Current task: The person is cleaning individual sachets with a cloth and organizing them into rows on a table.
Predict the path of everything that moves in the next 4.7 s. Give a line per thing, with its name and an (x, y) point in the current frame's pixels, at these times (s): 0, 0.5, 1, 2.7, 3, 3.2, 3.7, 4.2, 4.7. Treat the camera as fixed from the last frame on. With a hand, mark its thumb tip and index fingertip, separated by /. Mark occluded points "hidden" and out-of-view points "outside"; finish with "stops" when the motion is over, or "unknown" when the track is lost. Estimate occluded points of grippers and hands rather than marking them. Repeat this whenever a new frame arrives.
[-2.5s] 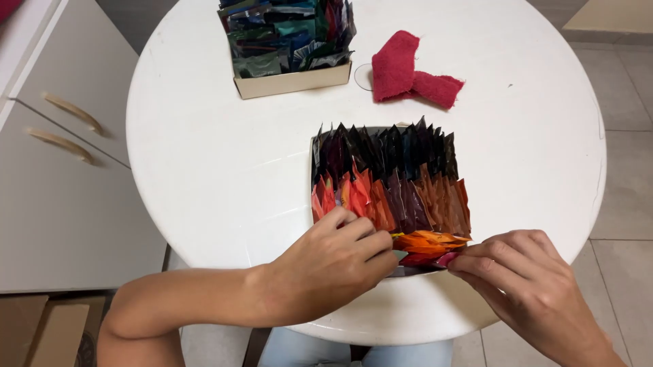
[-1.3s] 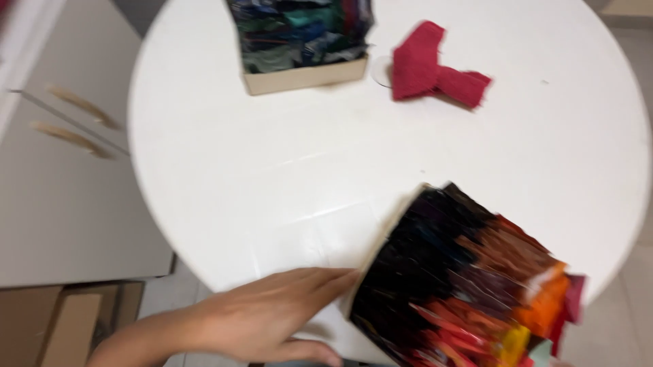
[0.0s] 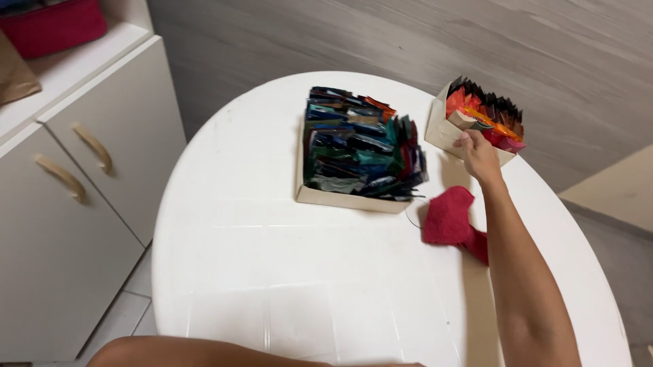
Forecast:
cardboard box of red, orange and black sachets: (474, 124) (462, 112) (484, 135) stops
cardboard box of blue and green sachets: (359, 151) (359, 151) (359, 151) (376, 172) (387, 179) (382, 171) (359, 153) stops
red cloth: (454, 222) (454, 222) (454, 222) hidden outside (553, 261) (556, 252) (561, 261) (532, 246)
right hand: (463, 133)/(462, 133) (444, 137)/(445, 123) (379, 202)/(383, 190) unknown

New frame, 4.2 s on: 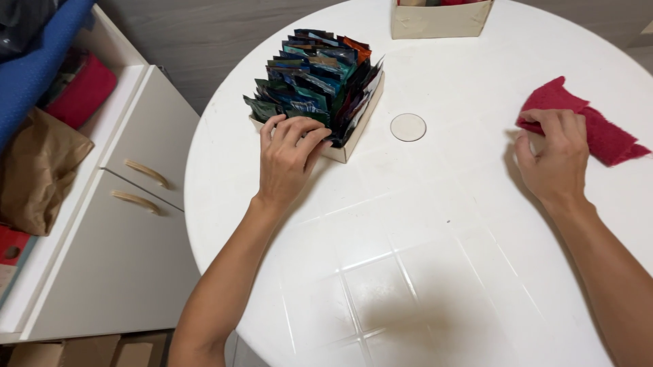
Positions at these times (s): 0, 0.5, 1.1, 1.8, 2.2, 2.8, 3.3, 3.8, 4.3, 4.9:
red cloth: (582, 120) (558, 116) (389, 210) (451, 244) (532, 213) (456, 228) (527, 184) (534, 189) (534, 189) (526, 206)
black sachet: hidden (404, 201) (392, 250) (394, 225) (434, 232) (425, 250) (417, 221) (491, 77) (495, 100) (495, 100)
left hand: (326, 135)/(326, 131) (374, 196)/(377, 191) (374, 213)/(368, 208) (377, 197)/(374, 197) (417, 249)/(421, 248) (418, 256)/(419, 263) (390, 208)/(393, 204) (361, 169)/(358, 157) (313, 127)/(312, 120) (393, 192)/(390, 193)
right hand: (527, 132)/(525, 118) (551, 135)/(557, 114) (402, 233)/(388, 214) (459, 262)/(450, 254) (527, 213)/(521, 199) (471, 252)/(449, 231) (532, 195)/(530, 169) (514, 96)/(516, 101) (524, 119)/(537, 113) (521, 194)/(528, 182)

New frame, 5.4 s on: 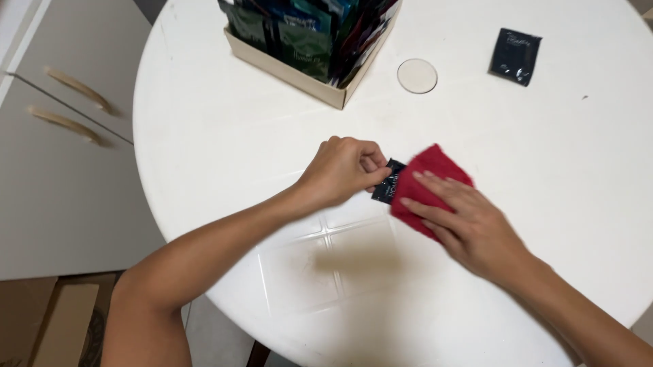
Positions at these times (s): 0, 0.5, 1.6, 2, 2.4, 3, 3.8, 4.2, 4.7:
cardboard box of blue and green sachets: (311, 36) (311, 36) (311, 36) (322, 27) (319, 24) (310, 20) stops
red cloth: (431, 191) (460, 208) (512, 206) (497, 220) (530, 196) (542, 194) (422, 202) (526, 242) (420, 235)
black sachet: (393, 182) (433, 195) (496, 45) (500, 49) stops
green sachet: hidden hidden hidden hidden hidden (397, 94) (406, 174) (430, 141) (432, 192)
left hand: (389, 173)/(382, 178) (420, 236)/(419, 238) (312, 69)/(310, 57) (296, 74)/(289, 60) (317, 74)/(296, 62) (356, 98)/(352, 95) (384, 177)/(372, 182) (412, 170)/(405, 168) (410, 215)/(391, 224)
right hand: (428, 222)/(407, 203) (466, 248)/(454, 230) (515, 54)/(527, 59) (481, 207)/(473, 163) (500, 190)/(497, 150) (515, 170)/(512, 154) (419, 232)/(404, 204) (535, 241)/(529, 214) (443, 258)/(420, 236)

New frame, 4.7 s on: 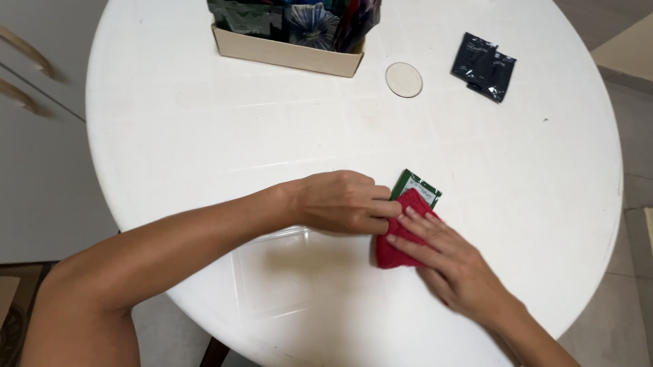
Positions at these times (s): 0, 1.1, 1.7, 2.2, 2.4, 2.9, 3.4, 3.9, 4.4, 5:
red cloth: (406, 234) (484, 191) (484, 191) (513, 172) (549, 201) (456, 205) (554, 244) (569, 268) (490, 231) (472, 225)
green sachet: (415, 194) (455, 45) (455, 52) stops
green sachet: hidden (235, 12) (253, 23) (355, 79) (404, 192) (380, 206) (415, 206) (430, 243) (422, 243) (403, 190)
left hand: (391, 216)/(371, 223) (350, 112)/(351, 94) (258, 30)/(248, 10) (328, 76)/(324, 71) (387, 170)/(379, 169) (374, 188)/(366, 186) (393, 201)/(400, 194) (406, 266)/(395, 262) (401, 253)/(385, 256) (399, 194)/(404, 156)
right hand: (418, 259)/(397, 236) (470, 46)/(474, 55) (464, 142)/(465, 140) (468, 191)/(467, 171) (482, 185)/(488, 174) (399, 237)/(386, 229) (470, 246)/(470, 232) (503, 248)/(526, 250) (448, 257)/(437, 222) (424, 203)/(429, 193)

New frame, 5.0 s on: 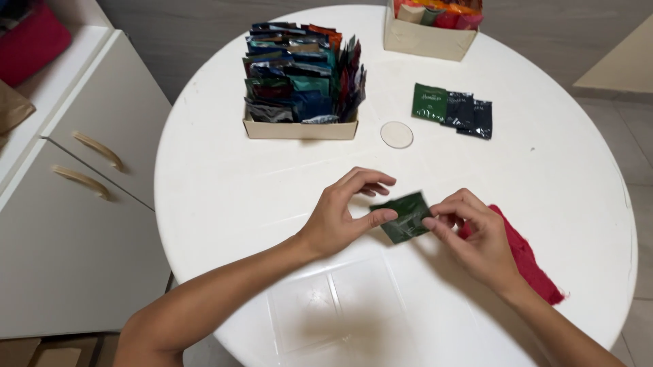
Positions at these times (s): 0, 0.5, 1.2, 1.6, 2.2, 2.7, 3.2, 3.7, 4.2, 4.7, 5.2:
red cloth: (520, 257) (520, 257) (520, 257) (520, 257) (520, 257) (470, 228) (386, 213) (482, 233) (459, 232) (476, 223) (476, 223)
green sachet: (403, 217) (402, 220) (410, 95) stops
blue and white starburst sachet: (320, 119) (320, 119) (320, 119) (320, 119) (404, 195) (390, 227) (388, 204) (385, 179) (413, 248) (422, 232) (508, 123)
left hand: (396, 219)/(394, 188) (396, 219)/(389, 222) (379, 206)/(380, 186) (382, 203)/(384, 191) (349, 162)/(361, 170) (374, 213)/(367, 218) (360, 204)/(352, 214) (370, 190)/(358, 191) (402, 256)/(392, 257) (394, 234)/(397, 218) (382, 256)/(394, 216)
right hand: (425, 227)/(427, 218) (418, 236)/(424, 221) (424, 94)/(431, 96) (387, 87)/(392, 83) (414, 175)/(409, 165) (457, 248)/(458, 212) (388, 233)/(381, 221) (466, 240)/(474, 210) (435, 249)/(422, 232) (458, 229)/(452, 225) (513, 132)/(526, 134)

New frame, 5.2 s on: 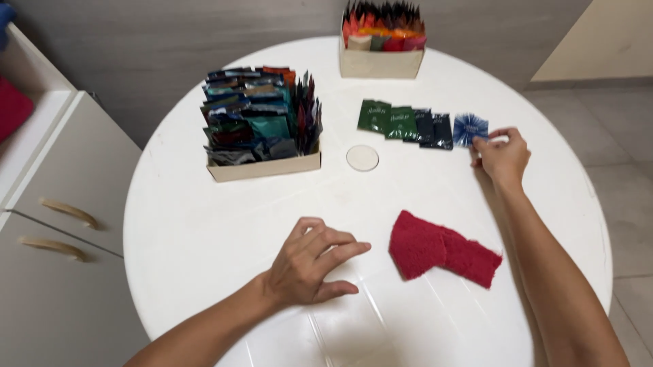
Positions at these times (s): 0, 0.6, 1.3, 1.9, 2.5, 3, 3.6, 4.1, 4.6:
red cloth: (441, 249) (441, 249) (455, 233) (403, 262) (468, 240) (436, 251) stops
glossy blue sachet: hidden hidden (367, 235) (363, 248) (424, 273) (398, 278) (510, 127) (474, 134) (467, 130)
left hand: (356, 290)/(364, 246) (270, 154)/(263, 129) (347, 200)/(346, 203) (362, 233)/(362, 238) (398, 278)/(396, 278) (383, 277)/(385, 272) (383, 272)/(374, 261) (383, 267)/(369, 267) (360, 229)/(354, 228)
right hand: (476, 139)/(489, 140) (473, 149)/(480, 147) (446, 237)/(447, 215) (399, 297)/(380, 275) (455, 255)/(451, 224) (438, 288)/(412, 232) (518, 145)/(518, 147) (478, 136)/(483, 122) (477, 139)/(475, 135)

